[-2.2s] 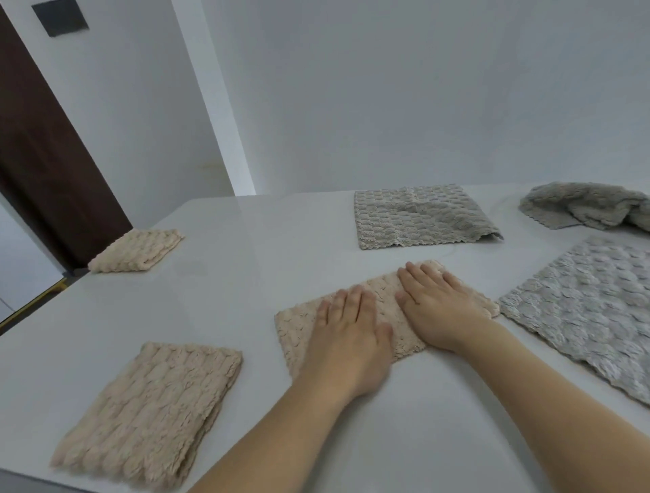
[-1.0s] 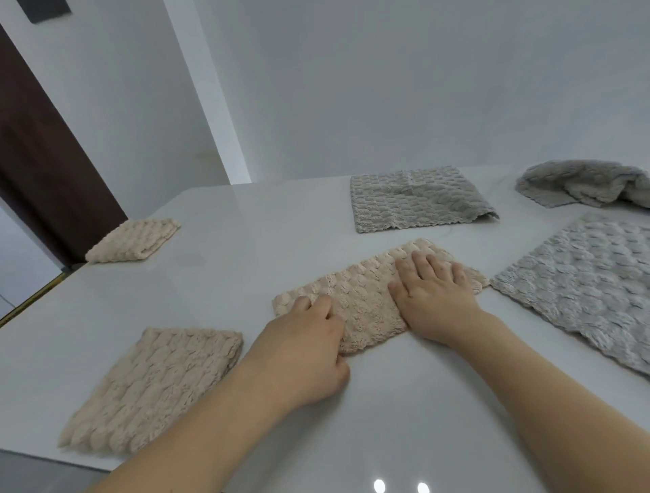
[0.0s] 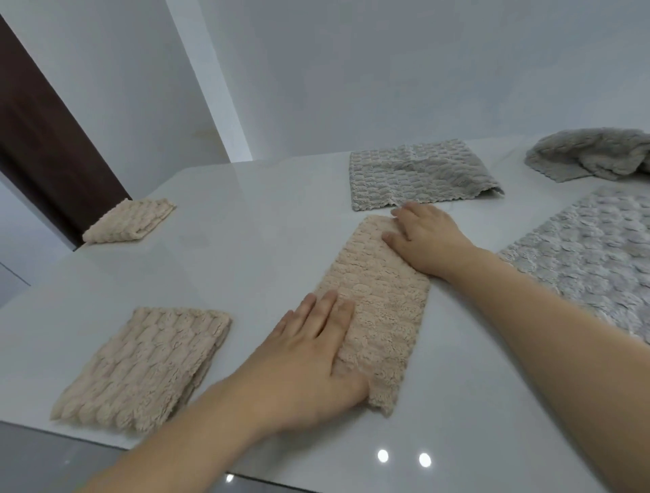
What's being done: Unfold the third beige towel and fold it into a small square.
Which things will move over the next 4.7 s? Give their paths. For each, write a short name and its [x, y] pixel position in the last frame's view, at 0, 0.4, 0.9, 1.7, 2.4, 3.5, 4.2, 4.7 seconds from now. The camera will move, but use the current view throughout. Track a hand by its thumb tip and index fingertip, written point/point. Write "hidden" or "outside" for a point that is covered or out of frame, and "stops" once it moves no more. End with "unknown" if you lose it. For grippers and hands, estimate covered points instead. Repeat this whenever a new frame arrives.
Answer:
beige textured towel: [371, 305] [378, 302] [391, 278] [377, 271] [378, 277] [376, 263] [364, 249] [365, 249]
left hand: [368, 363]/[356, 287] [337, 347]/[364, 340] [381, 254]/[384, 246] [349, 229]/[349, 233] [363, 232]/[351, 235] [347, 252]/[325, 253] [409, 286]/[397, 275] [397, 299]/[395, 290]
right hand: [387, 230]/[392, 211] [385, 233]/[396, 240] [410, 192]/[397, 224] [384, 232]/[403, 245] [377, 226]/[406, 240] [378, 219]/[401, 233] stops

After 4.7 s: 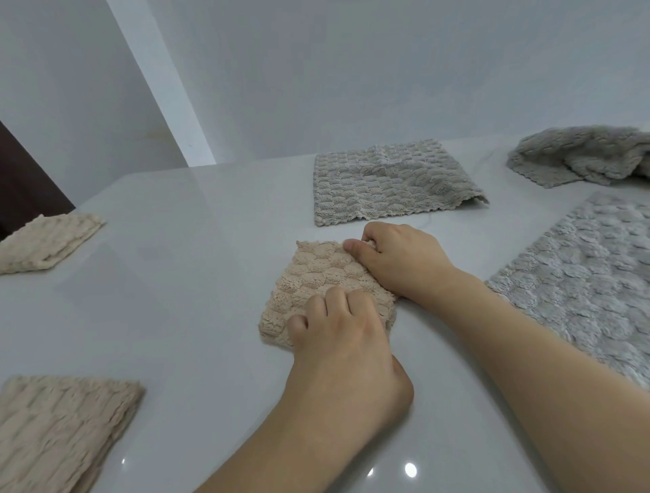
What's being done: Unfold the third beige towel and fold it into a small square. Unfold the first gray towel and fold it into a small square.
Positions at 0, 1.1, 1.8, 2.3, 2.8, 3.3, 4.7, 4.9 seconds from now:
beige textured towel: [325, 281] [333, 282] [325, 323] [330, 309] [303, 289] [239, 231] [247, 169] [247, 169]
left hand: [365, 355]/[364, 337] [402, 341]/[368, 321] [299, 281]/[313, 272] [279, 294]/[275, 270] [247, 280]/[248, 270] [183, 226]/[196, 225] [300, 185]/[303, 177] [329, 213]/[333, 204]
right hand: [346, 236]/[369, 251] [348, 232]/[370, 248] [326, 268]/[320, 237] [373, 276]/[378, 256] [330, 282]/[347, 275] [275, 209]/[271, 217] [326, 147]/[326, 144] [349, 164]/[351, 170]

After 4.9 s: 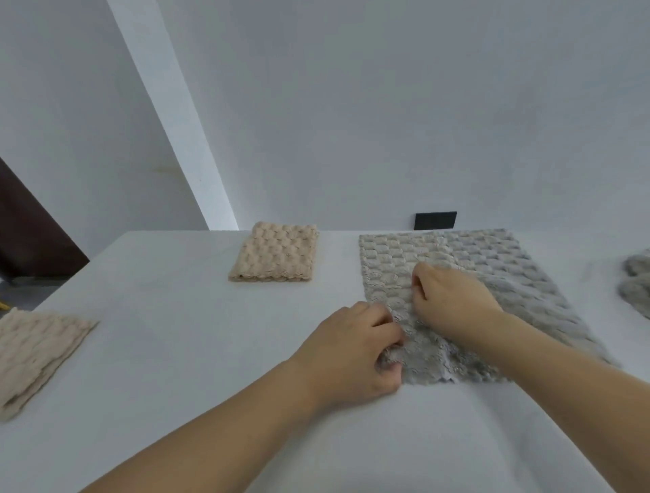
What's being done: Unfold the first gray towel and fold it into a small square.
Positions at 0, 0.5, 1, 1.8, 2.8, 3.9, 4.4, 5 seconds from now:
gray textured towel: [467, 290] [430, 366] hidden outside outside stops
left hand: [400, 364]/[401, 344] [348, 383]/[356, 415] unknown
right hand: [418, 279]/[418, 284] [470, 415]/[458, 405] unknown

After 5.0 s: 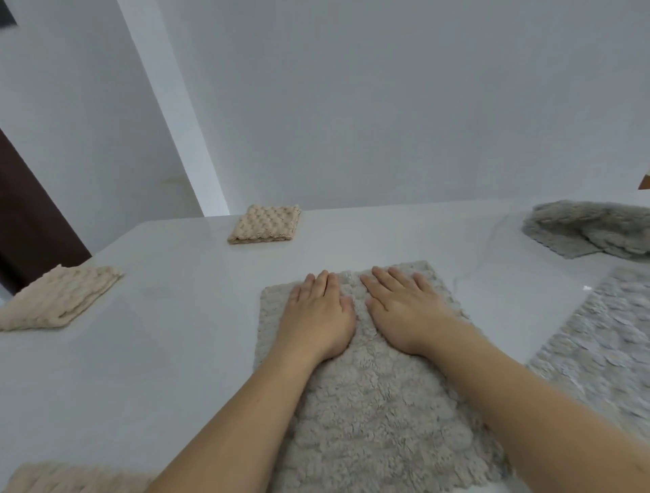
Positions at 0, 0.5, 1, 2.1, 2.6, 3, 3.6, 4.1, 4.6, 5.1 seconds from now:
gray textured towel: [371, 366] [371, 366] [371, 366] [371, 366] [371, 366] [370, 399] [362, 362] [356, 346] [351, 346] [350, 347]
left hand: [345, 294]/[331, 270] [311, 299]/[299, 275] [340, 330]/[321, 296] [350, 433]/[324, 368] outside/[354, 469] outside [279, 328]/[277, 340] [295, 305]/[290, 309] [281, 312]/[269, 316] [286, 302]/[285, 312]
right hand: [370, 294]/[364, 268] [389, 286]/[390, 262] [383, 318]/[384, 285] [399, 407]/[391, 349] outside/[413, 447] outside [438, 301]/[455, 312] [420, 283]/[413, 283] [416, 275]/[416, 280] [412, 279]/[414, 276]

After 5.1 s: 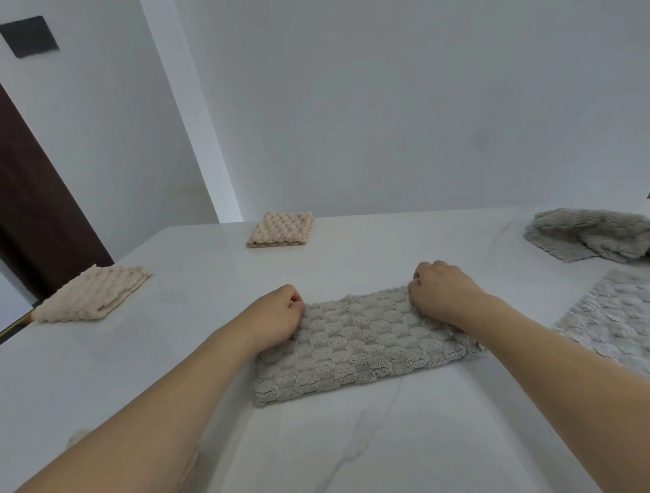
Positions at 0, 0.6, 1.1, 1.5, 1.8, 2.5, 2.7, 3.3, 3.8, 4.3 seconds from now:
left hand: [302, 298]/[301, 308] [310, 290]/[294, 305] [359, 320]/[351, 294] [307, 329]/[298, 301] [361, 321]/[354, 292] [353, 310]/[345, 281] [358, 322]/[349, 293] [350, 309]/[340, 277] [312, 331]/[296, 301] [322, 381]/[310, 398]
right hand: [418, 280]/[420, 278] [421, 280]/[425, 283] [387, 306]/[392, 288] [432, 302]/[438, 278] [384, 310]/[382, 283] [384, 301]/[388, 274] [379, 313]/[383, 288] [386, 305]/[388, 281] [420, 307]/[424, 283] [404, 306]/[406, 279]

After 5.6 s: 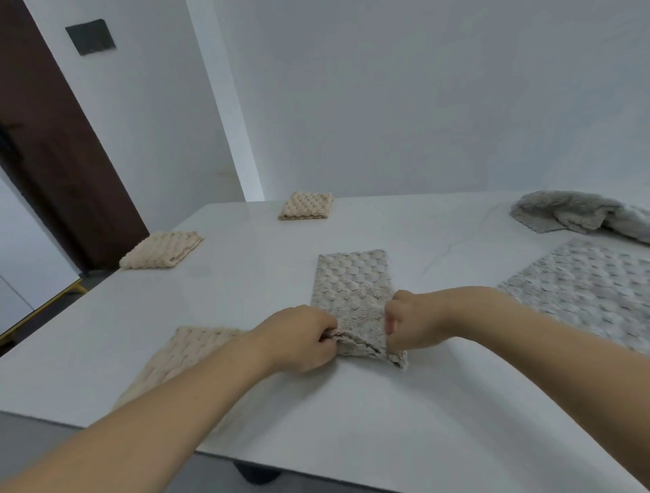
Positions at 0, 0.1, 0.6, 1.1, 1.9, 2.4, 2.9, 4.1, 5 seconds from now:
gray textured towel: [355, 303] [349, 310] [349, 339] [342, 304] [396, 313] [412, 313] [414, 306] [408, 305] [400, 285]
left hand: [329, 341]/[318, 343] [326, 351]/[314, 353] [317, 330]/[308, 342] [312, 274]/[307, 283] [355, 272]/[350, 279] [379, 293]/[369, 296] [375, 287]/[368, 302] [351, 297]/[356, 293] [413, 334]/[404, 323]
right hand: [384, 346]/[393, 336] [370, 374]/[402, 360] [397, 326]/[396, 332] [370, 270]/[372, 276] [399, 267]/[423, 287] [419, 271]/[440, 285] [418, 268]/[438, 284] [437, 270]/[439, 282] [427, 269]/[435, 276]

